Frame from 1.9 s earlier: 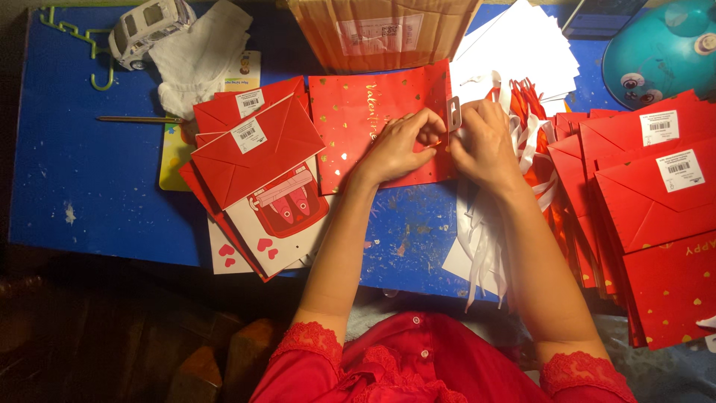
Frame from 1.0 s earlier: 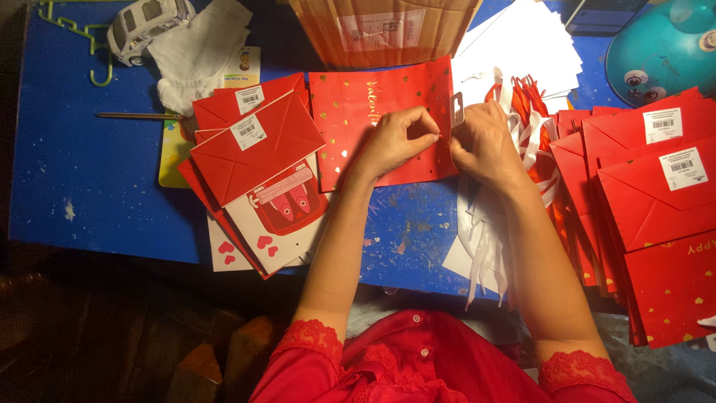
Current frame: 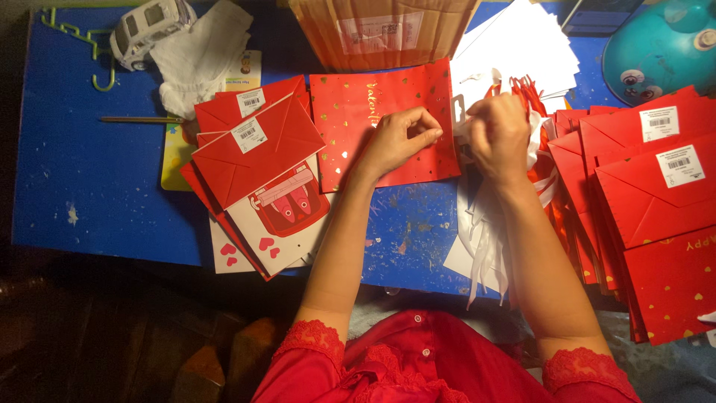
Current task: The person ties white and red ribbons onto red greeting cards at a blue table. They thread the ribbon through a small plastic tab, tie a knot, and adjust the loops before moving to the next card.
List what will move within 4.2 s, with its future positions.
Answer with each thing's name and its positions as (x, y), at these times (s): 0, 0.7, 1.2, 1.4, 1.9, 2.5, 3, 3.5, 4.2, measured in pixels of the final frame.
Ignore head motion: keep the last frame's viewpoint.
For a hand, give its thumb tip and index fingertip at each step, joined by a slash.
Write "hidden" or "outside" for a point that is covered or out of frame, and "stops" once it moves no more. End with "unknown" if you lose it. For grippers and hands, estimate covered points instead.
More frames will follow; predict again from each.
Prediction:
red gift bag with gold hearts: (383, 127) (388, 124) (388, 123) (415, 101) (401, 136) (394, 146) stops
white ribbon: (462, 128) (514, 155) hidden hidden hidden hidden hidden hidden hidden
white ribbon: hidden hidden hidden hidden (460, 139) (449, 151) (446, 152) (446, 148) (444, 140)
left hand: (439, 132)/(435, 134) (436, 91)/(438, 97) (451, 78)/(453, 72) (439, 132)/(434, 121) (462, 128)/(462, 121) (451, 133)/(443, 132) (448, 136)/(436, 137) (445, 135)/(436, 135) (453, 126)/(444, 118)
right hand: (478, 119)/(480, 119) (541, 131)/(525, 126) (461, 109)/(462, 120) (492, 171)/(490, 159) (495, 115)/(481, 110) (476, 110)/(482, 94) (456, 133)/(456, 119) (452, 135)/(454, 124) (485, 111)/(483, 104)

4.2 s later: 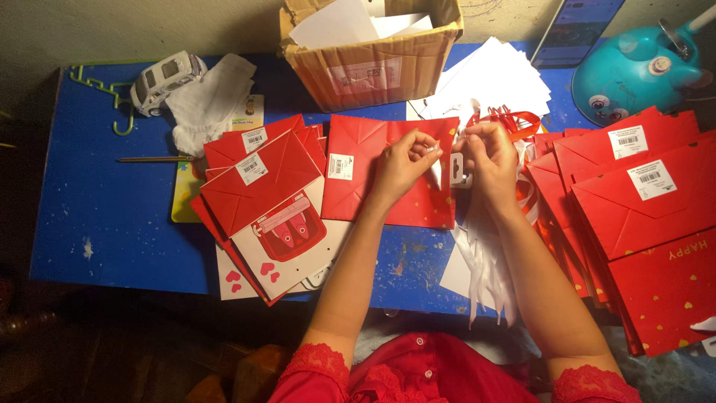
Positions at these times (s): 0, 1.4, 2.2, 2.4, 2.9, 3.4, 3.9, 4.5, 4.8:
white ribbon: (435, 166) (425, 166) (423, 170) (422, 151) (418, 149) (420, 148) (419, 148) (416, 140) (410, 141)
left hand: (442, 152)/(433, 145) (422, 144)/(421, 149) (429, 139)/(426, 142) (439, 152)/(432, 144) (428, 135)/(423, 136) (434, 144)/(430, 146) (440, 146)/(432, 144) (442, 152)/(435, 148) (433, 140)/(432, 143)
right hand: (471, 137)/(468, 131) (447, 151)/(448, 152) stops

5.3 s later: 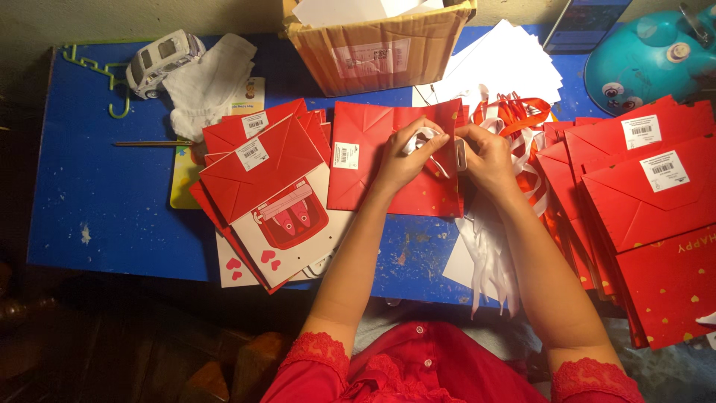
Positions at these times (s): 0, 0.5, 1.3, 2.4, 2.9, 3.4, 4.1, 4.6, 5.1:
red gift bag with gold hearts: (395, 158) (394, 157) (395, 158) (397, 159) (397, 160) (399, 158) (381, 141) stops
white ribbon: (417, 139) (417, 137) (417, 133) (416, 135) (437, 140) (411, 150) (424, 125) (415, 145) (384, 146)
left hand: (445, 136)/(441, 136) (437, 130)/(433, 132) (438, 130)/(434, 132) (435, 132)/(427, 133) (442, 143)/(440, 130) (407, 115)/(378, 98) (440, 129)/(421, 117) (409, 116)/(412, 110) (354, 112)/(326, 88)
right hand: (454, 139)/(453, 138) (453, 138)/(451, 136) (458, 143)/(454, 139) (456, 142)/(454, 140) (459, 141)/(458, 137) (459, 140)/(454, 133) (446, 159)/(440, 144) (442, 156)/(440, 147) (444, 150)/(442, 140)

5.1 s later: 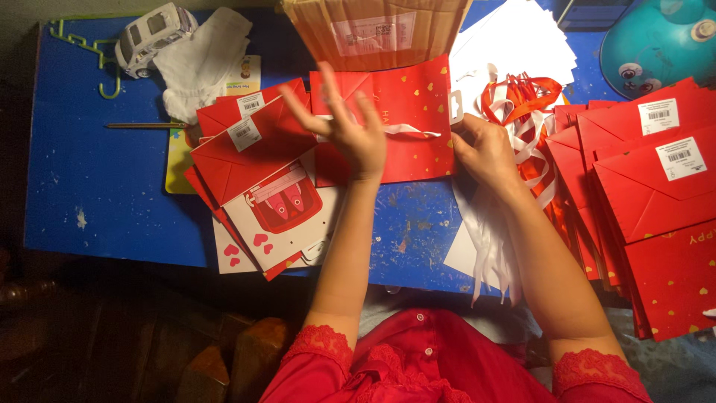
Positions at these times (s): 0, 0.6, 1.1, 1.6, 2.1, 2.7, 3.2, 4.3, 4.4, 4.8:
white ribbon: (386, 129) (357, 104) (357, 102) (357, 101) (362, 103) (362, 104) (361, 103) (360, 107) (361, 108) (365, 110)
left hand: (355, 93)/(325, 67) (441, 136)/(429, 130) (438, 138)/(431, 136) stops

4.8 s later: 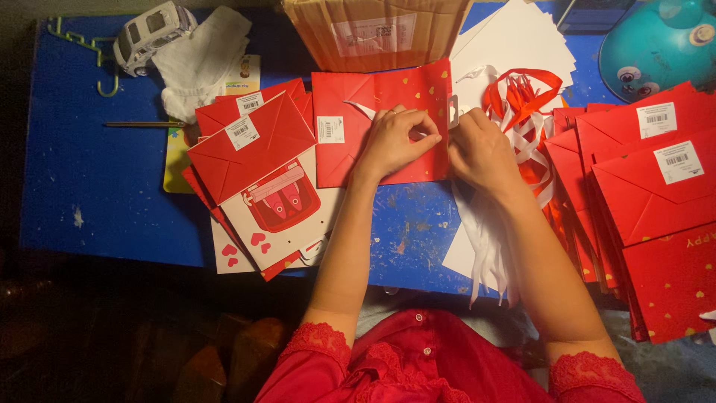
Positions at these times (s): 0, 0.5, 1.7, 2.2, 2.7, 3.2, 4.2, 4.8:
white ribbon: (365, 111) (370, 116) (422, 136) (423, 135) (422, 130) (420, 132) (423, 137) (426, 138)
right hand: (453, 142)/(455, 129) (452, 150)/(458, 144) (451, 142)/(457, 133) (447, 145)/(450, 130) (451, 143)/(454, 127) (446, 142)/(451, 130) (450, 143)/(457, 138) (448, 147)/(455, 136)

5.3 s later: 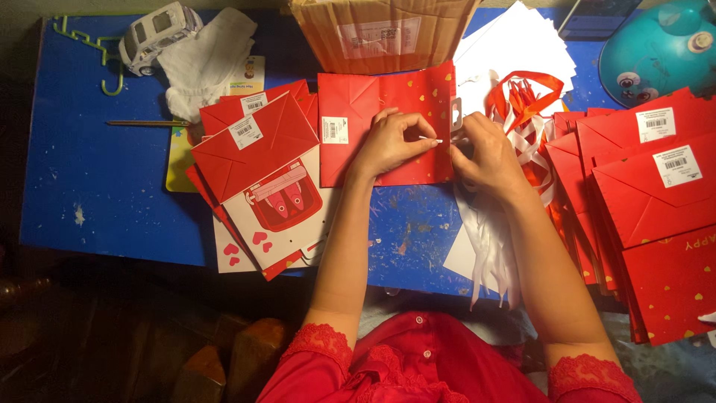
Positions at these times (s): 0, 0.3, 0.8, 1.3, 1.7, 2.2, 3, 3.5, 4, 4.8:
red gift bag with gold hearts: (386, 127) (387, 127) (386, 126) (386, 126) (387, 125) (385, 126) (389, 123) (393, 121) (390, 116) (430, 153)
white ribbon: (430, 140) (429, 139) (437, 139) (438, 136) (437, 138) (447, 136) (460, 133) (577, 157) (530, 185) hidden
left hand: (436, 143)/(427, 141) (437, 143)/(429, 140) (435, 141)/(432, 137) (435, 137)/(435, 130) (434, 138)/(432, 134) (434, 143)/(429, 141) (457, 141)/(441, 116) (457, 130)/(446, 113) (461, 119)/(443, 109) (398, 153)/(394, 150)
right hand: (452, 149)/(462, 138) (448, 148)/(459, 142) (450, 147)/(464, 141) (453, 141)/(452, 134) (452, 142)/(452, 135) (452, 144)/(448, 136) (463, 142)/(462, 133) (652, 105)/(647, 102) (554, 219)/(531, 200) (401, 209)/(387, 201)

